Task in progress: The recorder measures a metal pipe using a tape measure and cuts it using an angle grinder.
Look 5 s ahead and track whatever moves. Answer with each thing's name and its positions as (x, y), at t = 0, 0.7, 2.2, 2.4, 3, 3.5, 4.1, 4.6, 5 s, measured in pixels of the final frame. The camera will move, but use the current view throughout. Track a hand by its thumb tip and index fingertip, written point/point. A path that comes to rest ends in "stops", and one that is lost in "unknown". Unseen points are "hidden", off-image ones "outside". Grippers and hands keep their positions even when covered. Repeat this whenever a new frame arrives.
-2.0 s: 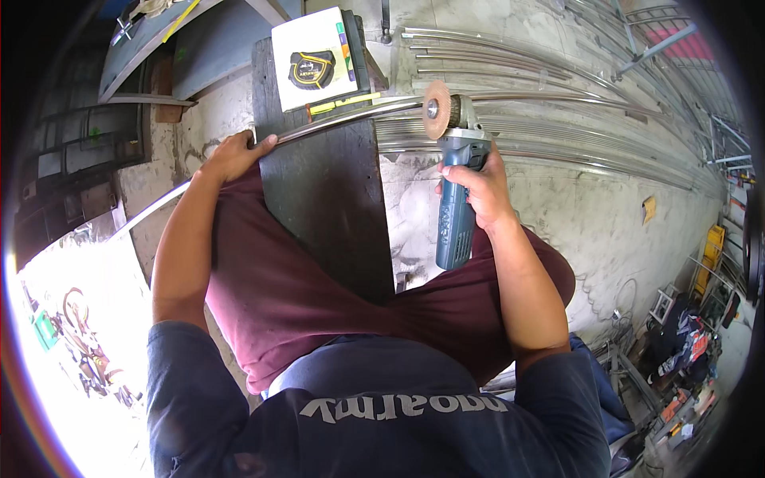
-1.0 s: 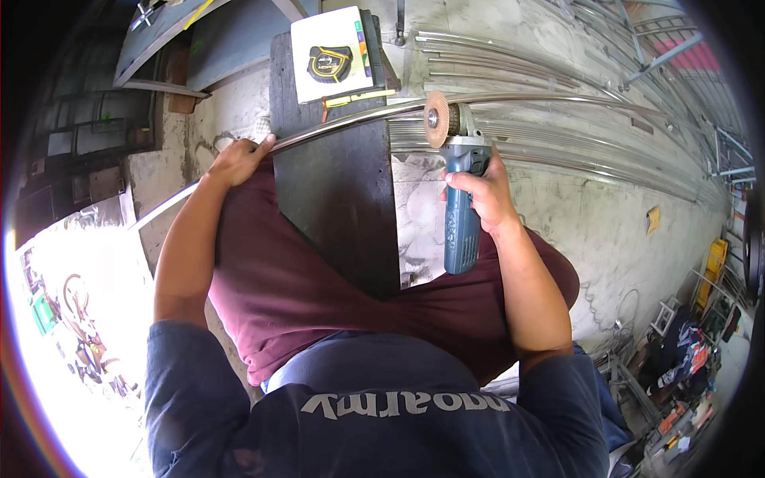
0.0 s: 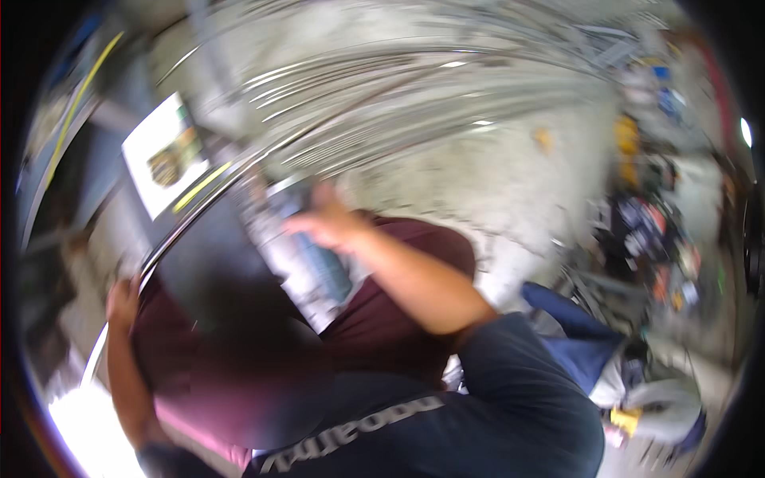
long shiny steel pipe: (209, 201) (208, 192) (206, 210) (208, 210) (209, 215) (207, 216) (210, 220) stops
left hand: (135, 278)/(131, 285) (128, 269)/(122, 274) (160, 247)/(151, 267) (154, 248)/(152, 272) (154, 253)/(150, 275) (153, 248)/(149, 278) (159, 253)/(154, 284) (159, 253)/(158, 291) (163, 253)/(153, 295)
right hand: (287, 224)/(290, 194) (282, 228)/(285, 176) (296, 197)/(291, 193) (294, 195)/(297, 186) (287, 237)/(296, 193) (280, 234)/(294, 192) (292, 243)/(306, 199) stops

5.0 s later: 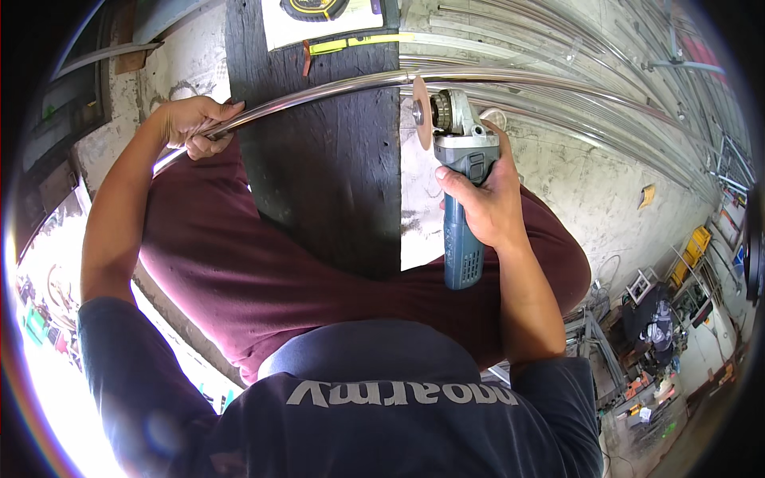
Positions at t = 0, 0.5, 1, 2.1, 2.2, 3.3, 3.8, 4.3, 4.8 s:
left hand: (242, 100)/(207, 148) (242, 97)/(210, 148) (242, 100)/(209, 148) (243, 99)/(214, 143) (242, 98)/(214, 143) (244, 113)/(217, 148) (244, 116)/(216, 148) (243, 122)/(222, 134) (245, 127)/(229, 130)

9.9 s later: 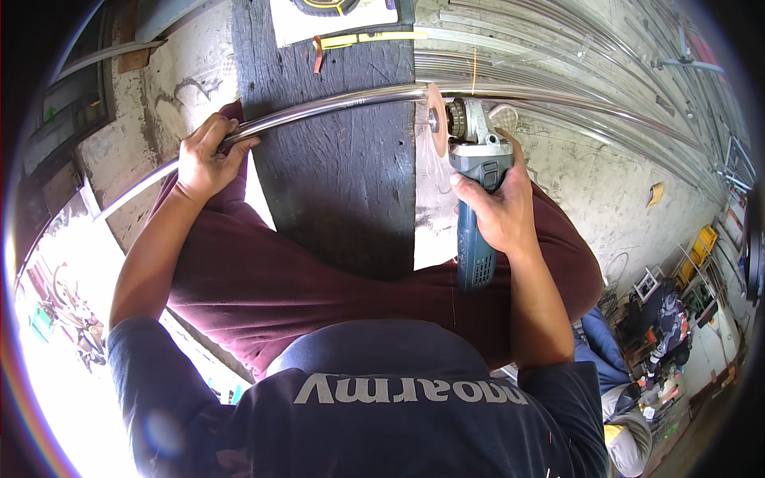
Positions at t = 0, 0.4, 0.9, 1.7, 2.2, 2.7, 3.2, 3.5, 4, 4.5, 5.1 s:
blue angle grinder: (479, 178) (480, 177) (479, 176) (505, 184) (538, 198) (576, 227) (509, 205) (493, 207) stops
long shiny steel pipe: (332, 103) (332, 103) (332, 104) (275, 115) (262, 106) (268, 134) (266, 150) (265, 144) (268, 137) stops
left hand: (251, 139)/(233, 126) (250, 137)/(235, 124) (250, 137)/(233, 126) (247, 130)/(231, 119) (251, 117)/(230, 124) (273, 126)/(245, 153) (340, 144)/(320, 118) (333, 121)/(321, 111) (338, 108)/(319, 118) (342, 110)/(323, 114) (342, 118)/(328, 116)
right hand: (456, 180)/(484, 136) (458, 180)/(484, 134) (458, 175)/(487, 129) (486, 181)/(510, 130) (530, 189)/(550, 152) (586, 216)/(592, 183) (497, 189)/(523, 151) (477, 192)/(512, 146) (470, 194)/(507, 143) stops

